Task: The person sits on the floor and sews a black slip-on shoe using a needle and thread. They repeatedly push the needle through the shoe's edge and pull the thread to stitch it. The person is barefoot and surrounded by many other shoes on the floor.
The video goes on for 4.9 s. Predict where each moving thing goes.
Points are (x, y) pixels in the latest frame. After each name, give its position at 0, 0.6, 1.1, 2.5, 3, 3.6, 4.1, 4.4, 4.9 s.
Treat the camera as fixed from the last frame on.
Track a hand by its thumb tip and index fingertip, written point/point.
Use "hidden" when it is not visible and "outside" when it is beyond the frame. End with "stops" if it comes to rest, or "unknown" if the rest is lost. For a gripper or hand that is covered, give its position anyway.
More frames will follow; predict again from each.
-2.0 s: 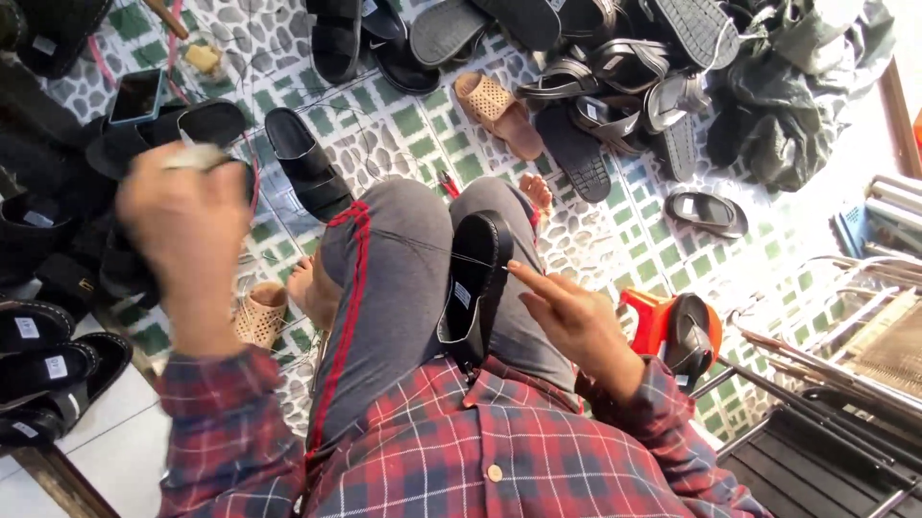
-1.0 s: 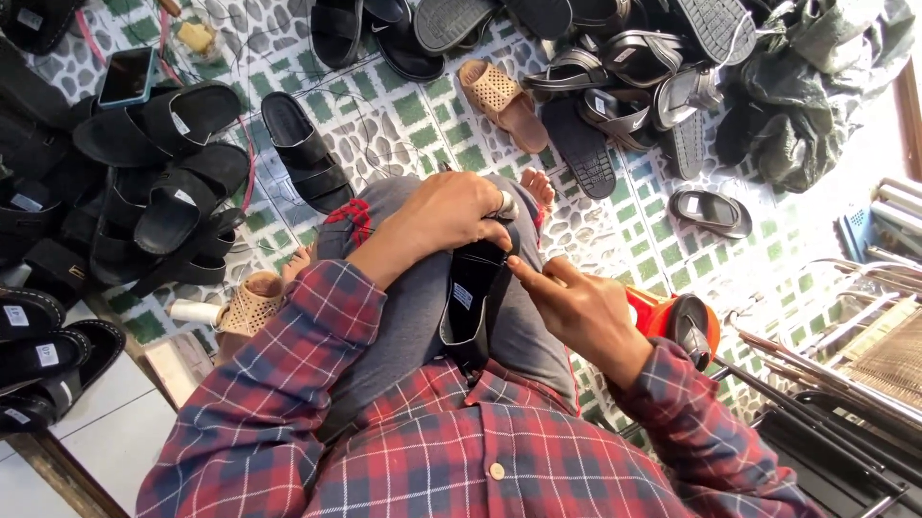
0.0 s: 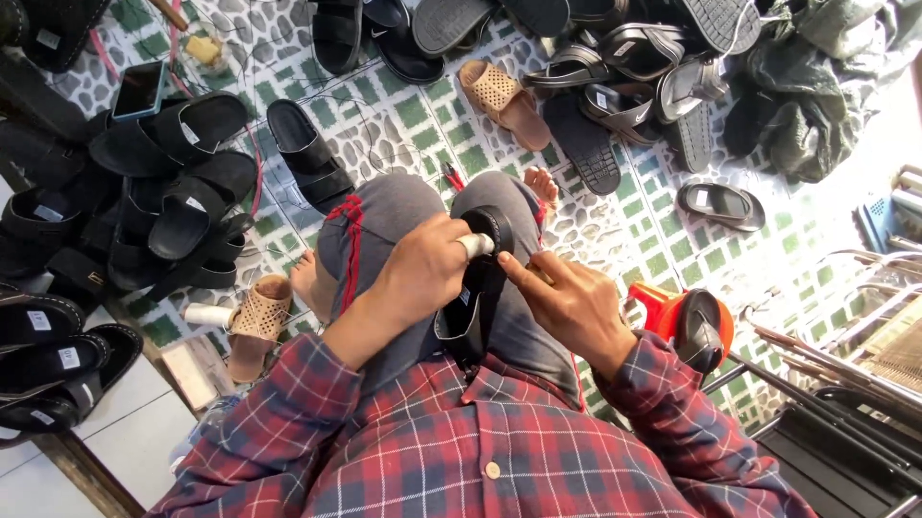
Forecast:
black slip-on shoe: (477, 288) (487, 293) (480, 289) (480, 287) (480, 287) (476, 293) (468, 283) (468, 283) (458, 289)
wooden-handled sewing awl needle: (497, 256) (567, 279) (553, 282) (516, 294) (516, 278) (516, 262) (530, 262) (525, 248) (509, 247)
black sewing thread: (377, 237) (534, 271) (402, 242) (405, 245) (517, 247) (489, 256) (482, 207) (475, 199) hidden
left hand: (481, 257)/(470, 264) (488, 252)/(489, 247) (480, 279)/(475, 267) (489, 273)/(482, 289) (456, 257)/(439, 291) (484, 270)/(465, 273) (477, 108)/(481, 131) (459, 87)/(467, 111) (472, 350)/(453, 328)
right hand: (529, 275)/(505, 262) (599, 304)/(567, 279) (522, 285)/(524, 279) (508, 315)/(505, 289) (681, 217)/(659, 218) (502, 271)/(511, 256) (492, 267)/(499, 266) (490, 255)/(498, 246) (478, 256)/(483, 214)

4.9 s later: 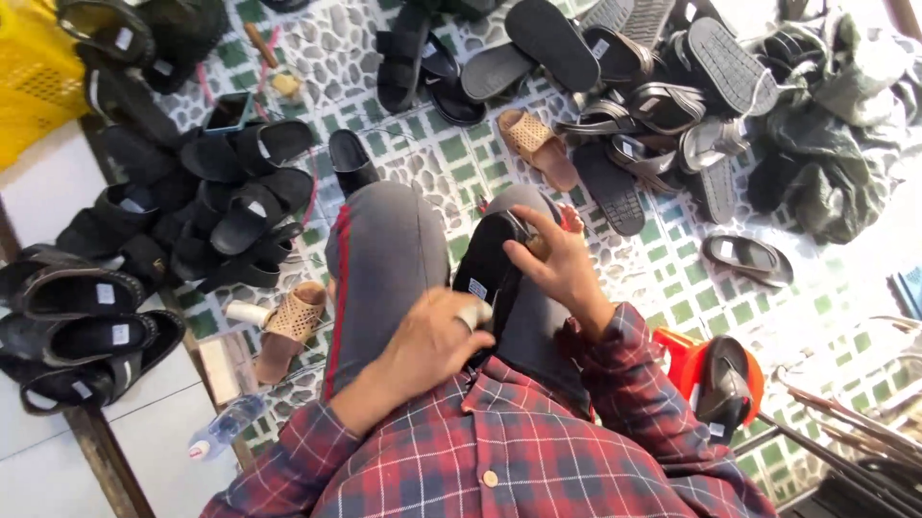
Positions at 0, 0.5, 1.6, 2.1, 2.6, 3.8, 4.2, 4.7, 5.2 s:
black slip-on shoe: (486, 276) (459, 293) (445, 322) (445, 322) (445, 322) (454, 315) stops
wooden-handled sewing awl needle: (534, 245) (511, 265) (549, 315) (338, 236) (496, 283) (474, 290) (467, 288) stops
black sewing thread: hidden hidden hidden hidden (384, 337) hidden hidden (345, 296) (357, 300)
left hand: (495, 329)/(478, 310) (453, 348)/(447, 348) (328, 388)/(330, 397) (346, 397)/(367, 381) (357, 326)/(337, 328) (473, 280)/(477, 259) (476, 281)/(478, 258) (444, 320)/(426, 321) (455, 304)/(450, 301)
right hand: (505, 250)/(513, 214) (489, 274)/(493, 232) (516, 341)/(513, 339) (299, 286)/(295, 262) (502, 304)/(479, 272) (505, 319)/(476, 292) (500, 310)/(472, 293) (490, 311)/(470, 299) (490, 309)/(469, 296)

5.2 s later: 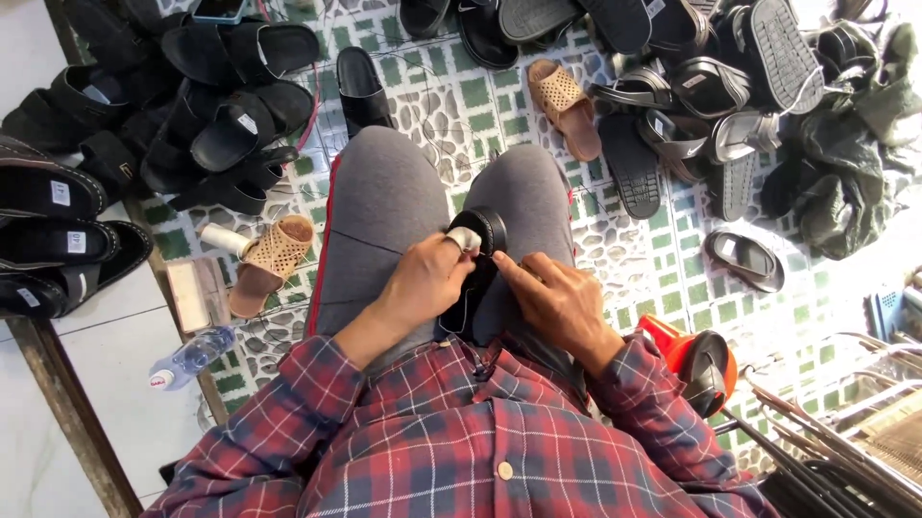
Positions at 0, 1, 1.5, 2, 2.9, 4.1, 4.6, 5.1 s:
wooden-handled sewing awl needle: (490, 255) (529, 288) (493, 281) (505, 274) (526, 260) (498, 251) stops
black sewing thread: (367, 245) (385, 240) (384, 239) (383, 230) (497, 219) hidden hidden (365, 230)
left hand: (475, 266)/(469, 262) (482, 284)/(470, 290) (473, 261)/(467, 278) (471, 256)/(468, 248) (490, 124)/(492, 140) (502, 232)/(473, 217) (509, 227)/(481, 212) (472, 271)/(445, 270)
right hand: (516, 277)/(496, 260) (496, 295)/(500, 288) (505, 294)/(495, 275) (752, 215)/(771, 224) (492, 268)/(496, 263) (527, 281)/(503, 250) (530, 272)/(504, 248) (520, 272)/(502, 251)

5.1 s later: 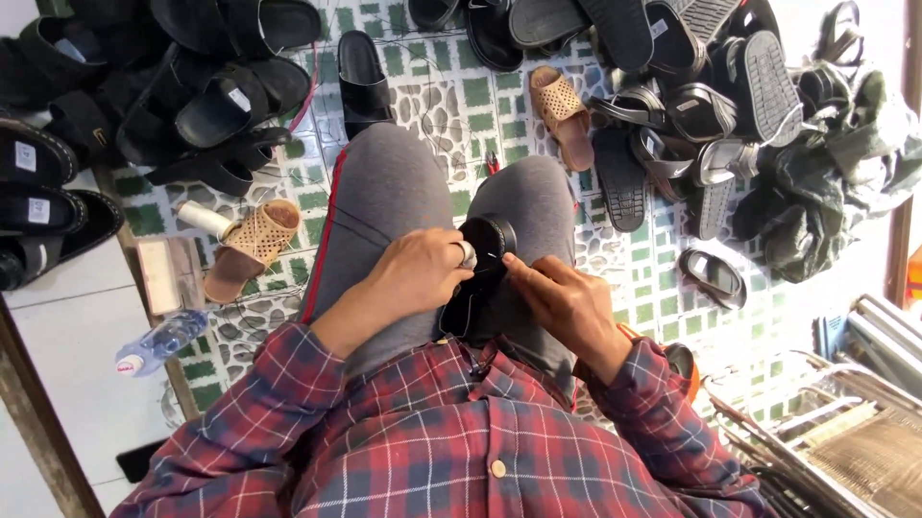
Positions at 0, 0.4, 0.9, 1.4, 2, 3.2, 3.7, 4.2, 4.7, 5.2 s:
wooden-handled sewing awl needle: (501, 260) (503, 260) (500, 261) (565, 295) (522, 304) hidden (508, 258) (529, 270) (573, 269) (506, 260)
black sewing thread: (367, 229) (367, 246) (364, 239) (379, 232) (381, 233) (488, 255) (376, 242) (498, 234) (384, 206) (402, 235)
left hand: (473, 277)/(446, 274) (487, 301)/(487, 293) (482, 275)/(484, 251) (476, 268)/(480, 265) (490, 279)/(487, 288) (468, 263)/(458, 278) (482, 270)/(467, 272) (493, 128)/(491, 148) (506, 277)/(511, 271) (305, 155)/(285, 140)
right hand: (522, 282)/(506, 261) (524, 280)/(507, 260) (530, 288)/(510, 264) (547, 311)/(546, 281) (505, 308)/(511, 300) (744, 243)/(710, 241) (508, 274)/(511, 255) (494, 274)/(499, 273) (539, 271)/(532, 268) (526, 290)/(511, 256)

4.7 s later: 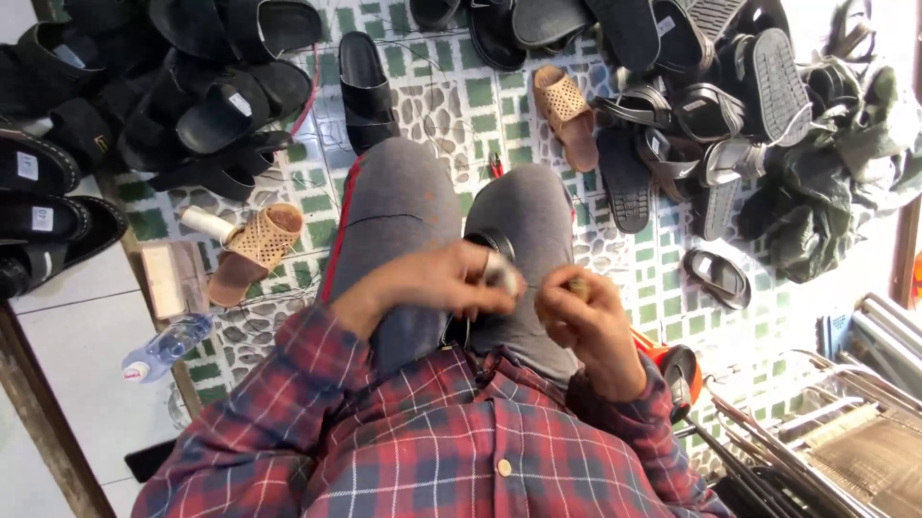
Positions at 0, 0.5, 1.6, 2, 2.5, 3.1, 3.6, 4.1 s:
black slip-on shoe: (481, 266) (481, 266) (482, 280) stops
wooden-handled sewing awl needle: (576, 286) (509, 274) (506, 265) (500, 270) (489, 282) (569, 296) (551, 300) (508, 298)
black sewing thread: (386, 219) (404, 247) (357, 235) (369, 240) (357, 251) (534, 287) (396, 242) (394, 241)
left hand: (508, 296)/(514, 290) (307, 171)/(287, 158) (509, 247)/(479, 236) (480, 291)/(460, 291) (474, 276)/(466, 273) (491, 274)/(489, 257) (491, 300)/(476, 309) (484, 279)/(479, 299)
right hand: (542, 288)/(535, 285) (529, 304)/(513, 270) (535, 289)/(512, 268) (528, 291)/(507, 272) (521, 298)/(498, 288) (595, 313)/(569, 296) (517, 304)/(520, 293) (512, 313)/(508, 302)

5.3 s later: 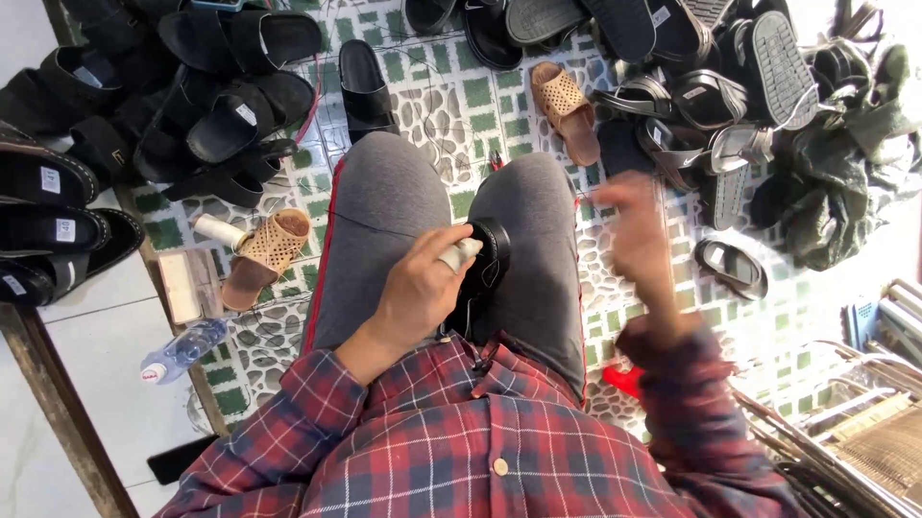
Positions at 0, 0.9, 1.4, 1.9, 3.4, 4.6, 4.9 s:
wooden-handled sewing awl needle: hidden (536, 251) (525, 249) (502, 250) (498, 247) (567, 245) (565, 267)
black sewing thread: (377, 226) (490, 217) (409, 230) (371, 185) (366, 209) (531, 247) (523, 256)
left hand: (468, 257)/(474, 252) (478, 108)/(484, 129) (300, 174)/(315, 187) (482, 234)/(464, 222) (466, 272)/(447, 272) (489, 255)/(482, 230) (486, 266)/(474, 273)
right hand: (630, 207)/(631, 179) (504, 267)/(506, 266) (543, 274)/(528, 239) (530, 275)/(509, 250) (527, 261)/(505, 248) (599, 261)/(572, 244) (543, 288)/(543, 261)

